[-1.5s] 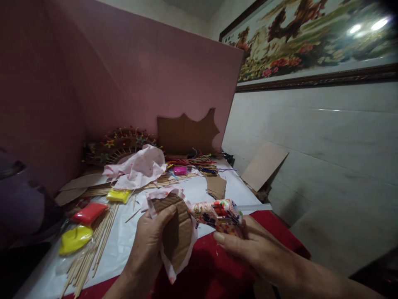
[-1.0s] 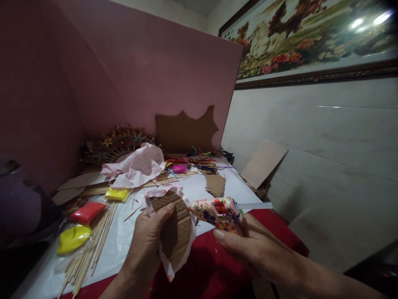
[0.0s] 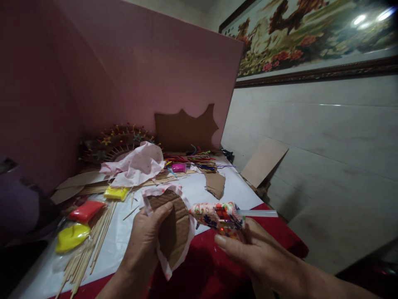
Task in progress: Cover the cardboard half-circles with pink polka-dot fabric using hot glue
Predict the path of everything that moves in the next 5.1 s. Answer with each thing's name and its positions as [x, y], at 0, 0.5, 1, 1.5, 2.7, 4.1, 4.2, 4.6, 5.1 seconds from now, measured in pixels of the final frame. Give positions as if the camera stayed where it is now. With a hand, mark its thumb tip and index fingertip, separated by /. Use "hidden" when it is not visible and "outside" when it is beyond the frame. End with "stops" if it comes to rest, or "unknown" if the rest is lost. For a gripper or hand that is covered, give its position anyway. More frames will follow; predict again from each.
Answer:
floral hot glue gun: [223, 218] [221, 225] [222, 228] [225, 226] [224, 236] [221, 233] [220, 235] [222, 232] [224, 244]
right hand: [218, 233]/[212, 245] [216, 242]/[212, 256] [216, 245]/[211, 259] [219, 243]/[211, 254] [218, 257]/[209, 271] [217, 258]/[213, 277] [216, 259]/[210, 279] [218, 256]/[207, 263] [219, 267]/[201, 251]

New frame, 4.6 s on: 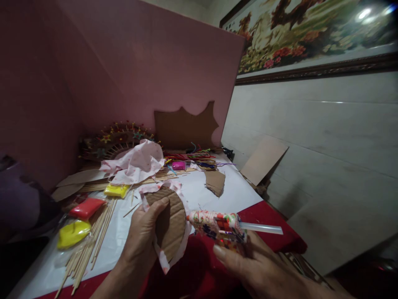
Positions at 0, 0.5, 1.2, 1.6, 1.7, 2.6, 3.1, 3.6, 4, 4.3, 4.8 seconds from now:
cardboard half-circle with pink polka-dot fabric: [169, 223] [169, 223] [170, 227] [176, 227] [178, 229] [181, 231] [177, 230] [175, 227] [182, 232] stops
floral hot glue gun: [222, 228] [224, 240] [218, 188] [223, 191] stops
left hand: [171, 203]/[169, 201] [172, 201]/[169, 199] [175, 201]/[172, 202] [181, 204]/[182, 202] [183, 205]/[186, 201] [188, 208]/[188, 206] [183, 202]/[181, 202] [180, 202]/[180, 201] [190, 210]/[192, 215] stops
right hand: [218, 252]/[207, 259] [219, 263]/[201, 247] [222, 190]/[222, 186] [186, 185]/[185, 198] [182, 185]/[178, 199] [184, 194]/[181, 200] [185, 187]/[181, 203] [189, 183]/[178, 193] [181, 190]/[195, 210] [181, 194]/[191, 210] [187, 184]/[190, 210]

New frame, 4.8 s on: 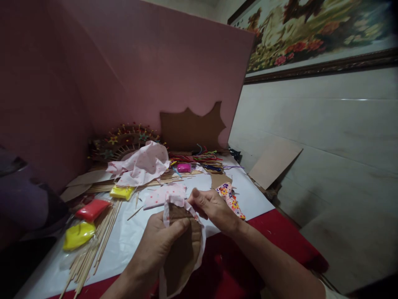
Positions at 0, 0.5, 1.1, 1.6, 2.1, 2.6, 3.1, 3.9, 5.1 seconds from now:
cardboard half-circle with pink polka-dot fabric: [183, 244] [176, 236] [177, 233] [178, 235] [178, 235] [182, 237] [179, 235] [173, 228] [178, 233]
left hand: [193, 218]/[193, 224] [183, 208]/[182, 207] [183, 208]/[181, 206] [184, 209]/[182, 207] [183, 206]/[181, 206] [188, 213]/[188, 210] [188, 211]/[185, 210] [189, 224]/[192, 223] [187, 214]/[187, 214]
right hand: [191, 191]/[194, 218] [194, 189]/[189, 208] [189, 200]/[181, 216] [191, 202]/[190, 220] [199, 200]/[198, 226] [195, 198]/[196, 213] [190, 207]/[200, 218] [208, 221]/[200, 218] [193, 207]/[197, 220]

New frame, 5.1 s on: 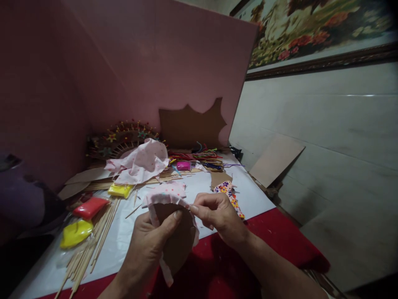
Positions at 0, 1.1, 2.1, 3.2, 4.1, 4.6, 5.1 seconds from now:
cardboard half-circle with pink polka-dot fabric: [175, 233] [177, 233] [170, 223] [170, 221] [159, 212] [161, 213] [162, 214]
left hand: [184, 214]/[184, 213] [186, 210]/[185, 210] [173, 198]/[174, 194] [171, 199]/[169, 198] [159, 195]/[160, 191] [178, 206]/[174, 199] [179, 206]/[174, 199]
right hand: [190, 207]/[195, 220] [189, 208]/[194, 217] [191, 195]/[185, 217] [193, 205]/[191, 228] [180, 214]/[182, 225] [187, 205]/[189, 217] [187, 209]/[186, 213]

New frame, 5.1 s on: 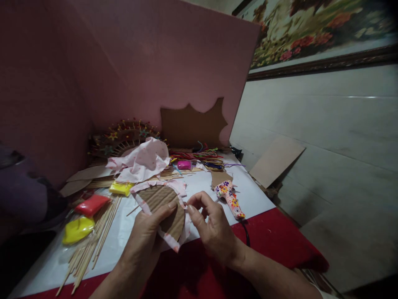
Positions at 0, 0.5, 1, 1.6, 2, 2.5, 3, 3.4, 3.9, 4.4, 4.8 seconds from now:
floral hot glue gun: [229, 197] [229, 197] [229, 197] [227, 192] [246, 188] [226, 228] [222, 225] [222, 225] [223, 224] [223, 237] [226, 235]
left hand: [180, 204]/[175, 197] [181, 205]/[176, 202] [179, 204]/[175, 200] [176, 205]/[172, 194] [176, 203]/[174, 198] [180, 206]/[176, 198] [181, 206]/[177, 200] [181, 207]/[177, 204] [182, 207]/[179, 205] [180, 204]/[176, 201] [179, 205]/[177, 200]
right hand: [189, 207]/[188, 211] [187, 206]/[187, 213] [189, 204]/[187, 213] [225, 202]/[231, 192] [237, 198]/[241, 206] [218, 242]/[226, 262] [214, 237]/[223, 259] [214, 238]/[218, 256] [215, 237]/[216, 253] [217, 257]/[202, 248] [216, 265]/[210, 272]

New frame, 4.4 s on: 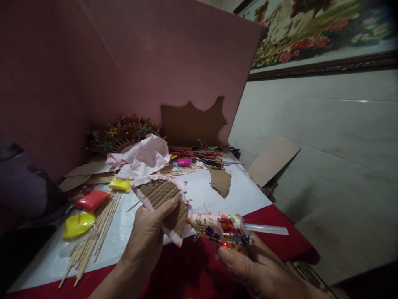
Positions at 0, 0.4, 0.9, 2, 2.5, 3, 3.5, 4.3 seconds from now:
floral hot glue gun: [225, 231] [228, 228] [224, 230] [223, 236] [222, 247] [222, 249] [222, 247] [252, 177]
right hand: [220, 248]/[205, 241] [221, 255]/[213, 262] [216, 246]/[202, 250] [217, 254]/[196, 246] [216, 269]/[193, 246] [218, 289]/[194, 270] [218, 276]/[194, 258] [243, 190]/[238, 194]

